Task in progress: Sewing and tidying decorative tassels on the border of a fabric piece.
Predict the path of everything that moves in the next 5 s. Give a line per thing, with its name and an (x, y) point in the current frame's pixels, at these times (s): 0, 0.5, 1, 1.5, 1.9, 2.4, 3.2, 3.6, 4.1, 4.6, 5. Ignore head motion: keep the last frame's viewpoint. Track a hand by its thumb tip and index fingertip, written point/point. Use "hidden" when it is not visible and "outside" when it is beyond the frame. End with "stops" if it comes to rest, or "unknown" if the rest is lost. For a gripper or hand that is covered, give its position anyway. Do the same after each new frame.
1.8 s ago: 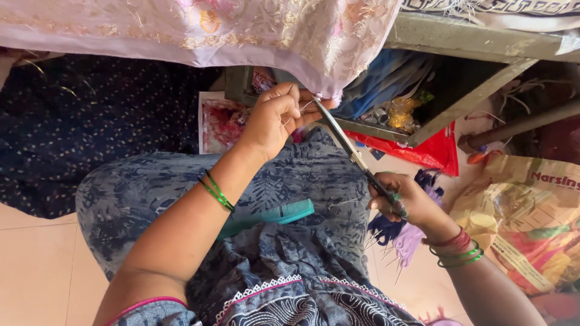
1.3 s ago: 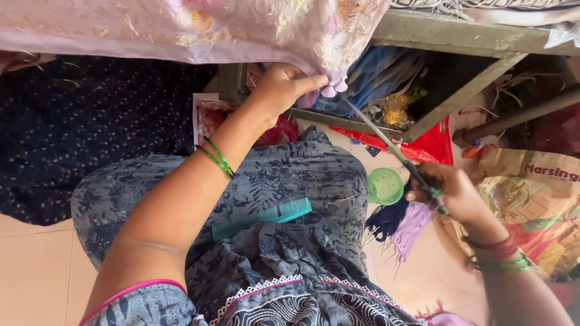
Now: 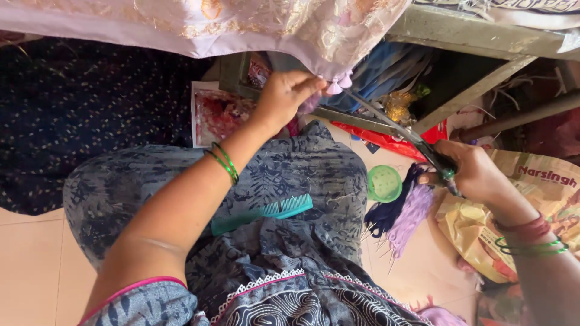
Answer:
black-handled metal scissors: (412, 138) (373, 115) (375, 120) (316, 196) stops
lavender thread bundle: (309, 101) (313, 109) (299, 105) (288, 110) (264, 111) (339, 147) (465, 205) (405, 271) (402, 275) (397, 281) (397, 281)
navy blue thread bundle: hidden hidden hidden hidden hidden hidden hidden hidden hidden (434, 222) (460, 187)
pink embroidered fabric with tassels: (231, 24) (237, 25) (236, 20) (236, 20) (236, 20) (246, 33) (251, 52) (251, 52) (251, 52) (252, 44) (267, 23)
left hand: (323, 85)/(324, 94) (317, 96)/(325, 102) (302, 90)/(311, 95) (275, 86)/(286, 87) (251, 89)/(262, 85) (246, 123)/(238, 113) (327, 111)/(321, 95) (329, 65)/(328, 69) (317, 75)/(323, 68) (329, 69)/(343, 83) (344, 102)/(352, 98)
right hand: (421, 182)/(436, 166) (383, 158)/(404, 132) (394, 155)/(406, 141) (327, 173)/(323, 162) (288, 137)/(275, 134) (320, 92)/(325, 77) (496, 222)/(498, 224) (407, 263)/(408, 261) (367, 225)/(366, 223) (471, 246)/(472, 257) (477, 193)/(479, 184)

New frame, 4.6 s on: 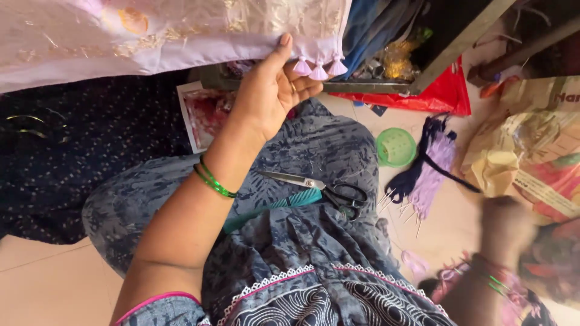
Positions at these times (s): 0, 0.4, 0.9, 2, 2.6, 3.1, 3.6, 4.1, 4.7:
teal plastic comb: (276, 206) (276, 206) (276, 206) (455, 118) (385, 120) (364, 114) (389, 117) (399, 110) (357, 131)
navy blue thread bundle: (449, 175) (465, 143) (299, 148) (365, 92) (335, 145) (334, 145) (324, 148) stops
pink embroidered fabric with tassels: (181, 33) (181, 2) stops
left hand: (284, 38)/(306, 51) (313, 72)/(322, 64) (282, 118)/(289, 110) (380, 74)/(380, 71) (279, 170)/(281, 173) (282, 174)/(281, 178) (265, 174)/(262, 179) (262, 176)/(259, 181) (261, 172)/(258, 178)
right hand: (492, 195)/(494, 205) (486, 146)/(487, 136) (311, 146)/(314, 136) (467, 134)/(431, 125) (393, 138)/(397, 131) (379, 138)/(386, 129) (400, 144)/(402, 136) (392, 142)/(396, 134) (389, 146)/(392, 134)

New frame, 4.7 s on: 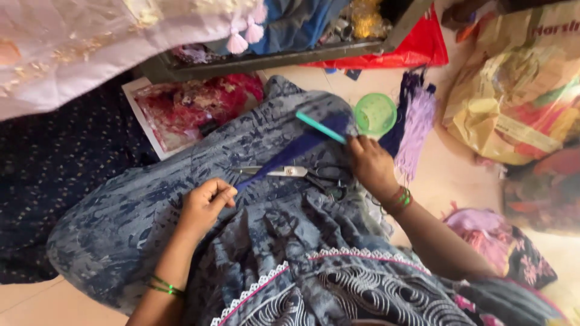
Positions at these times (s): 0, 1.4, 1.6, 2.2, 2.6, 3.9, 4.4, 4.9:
teal plastic comb: (326, 130) (319, 140) (357, 108) (363, 120) (303, 217) (184, 261) stops
navy blue thread bundle: (292, 152) (287, 152) (292, 154) (286, 151) (181, 213) (264, 131) (253, 142) (232, 154)
pink embroidered fabric with tassels: (91, 43) (91, 43) (91, 43) (91, 43) (91, 43) (32, 54) outside outside
left hand: (232, 192)/(231, 198) (229, 196)/(228, 201) (228, 198)/(228, 201) (211, 196)/(213, 199) (134, 206)/(126, 204) (234, 113)/(240, 99) (231, 146)/(226, 126) (225, 121)/(247, 141)
right hand: (361, 141)/(362, 128) (362, 143)/(361, 131) (368, 140)/(366, 130) (377, 144)/(379, 136) (335, 192)/(327, 172) (271, 112)/(264, 112) (264, 129)/(260, 129) (253, 133)/(241, 115)

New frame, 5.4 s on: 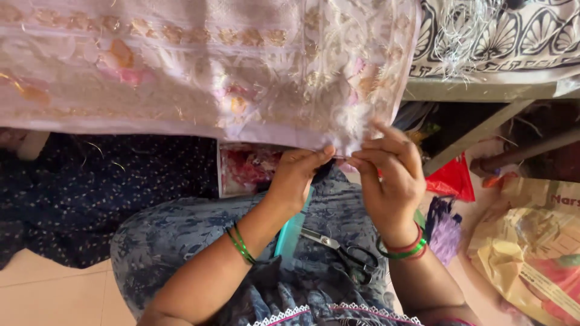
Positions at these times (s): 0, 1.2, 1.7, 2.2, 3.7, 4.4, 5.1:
navy blue thread bundle: (326, 168) (360, 100) (402, 163) (312, 174) (332, 159) (332, 169) (328, 157)
pink embroidered fabric with tassels: (227, 72) (228, 85) (240, 89) (226, 76) (233, 66) (230, 64) (223, 58)
left hand: (328, 151)/(332, 159) (318, 134)/(329, 142) (327, 152)/(335, 140) (325, 145)/(334, 149) (333, 146)/(330, 138) (333, 144)/(333, 146) (332, 142)/(332, 149)

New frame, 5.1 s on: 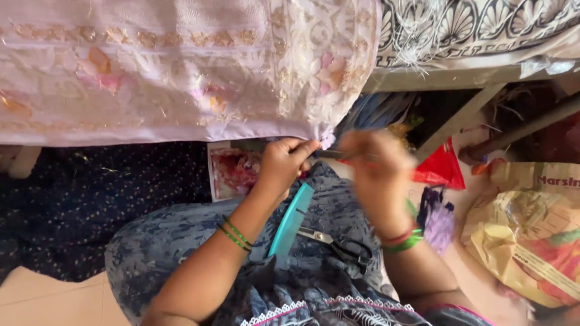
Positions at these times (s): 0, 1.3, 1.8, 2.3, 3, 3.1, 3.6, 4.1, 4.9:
navy blue thread bundle: (314, 161) (315, 153) (324, 166) (321, 162) (313, 159) (310, 159) (311, 171) (305, 159) (305, 162)
pink embroidered fabric with tassels: (207, 71) (210, 74) (211, 75) (215, 91) (217, 95) (218, 94) (222, 90) (223, 79) (219, 85)
left hand: (316, 147)/(317, 153) (306, 138)/(311, 139) (323, 150)/(327, 155) (315, 143)/(323, 148) (310, 139)/(317, 145) (310, 141)/(316, 146) (318, 154)/(311, 155) (302, 145)/(306, 145) (304, 154)/(305, 152)
right hand: (367, 150)/(359, 140) (441, 163)/(429, 166) (345, 171)/(341, 160) (330, 190)/(332, 160) (357, 182)/(358, 162) (352, 179)/(354, 160) (319, 141)/(313, 135) (296, 125)/(295, 121) (319, 153)/(317, 146)

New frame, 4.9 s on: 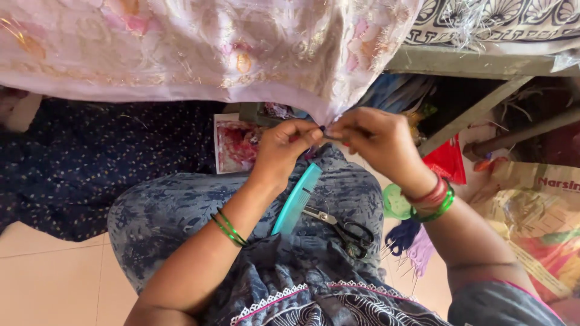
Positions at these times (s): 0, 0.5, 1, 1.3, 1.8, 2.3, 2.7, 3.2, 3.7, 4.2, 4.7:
navy blue thread bundle: (317, 143) (319, 140) (320, 138) (322, 137) (321, 123) (328, 139) (325, 131) (320, 140) (332, 142) (335, 142) (330, 144)
pink embroidered fabric with tassels: (234, 49) (236, 51) (233, 52) (236, 52) (239, 51) (233, 61) (234, 62) (233, 61) (230, 50) stops
left hand: (318, 134)/(319, 132) (318, 132)/(317, 128) (323, 129)/(322, 130) (322, 132)/(323, 128) (318, 124)/(318, 120) (330, 132)/(326, 127) (331, 135)/(320, 132) (319, 129)/(313, 125) (338, 140)/(333, 135) (331, 139)/(329, 135) (326, 137)/(326, 132)
right hand: (337, 134)/(336, 126) (323, 123)/(315, 118) (327, 120)/(328, 112) (344, 136)/(342, 129) (327, 113)/(314, 103) (346, 126)/(344, 123) (338, 127)/(337, 126) (335, 127)/(334, 126) (340, 128)/(342, 127) (345, 135)/(342, 127) (338, 142)/(337, 134)

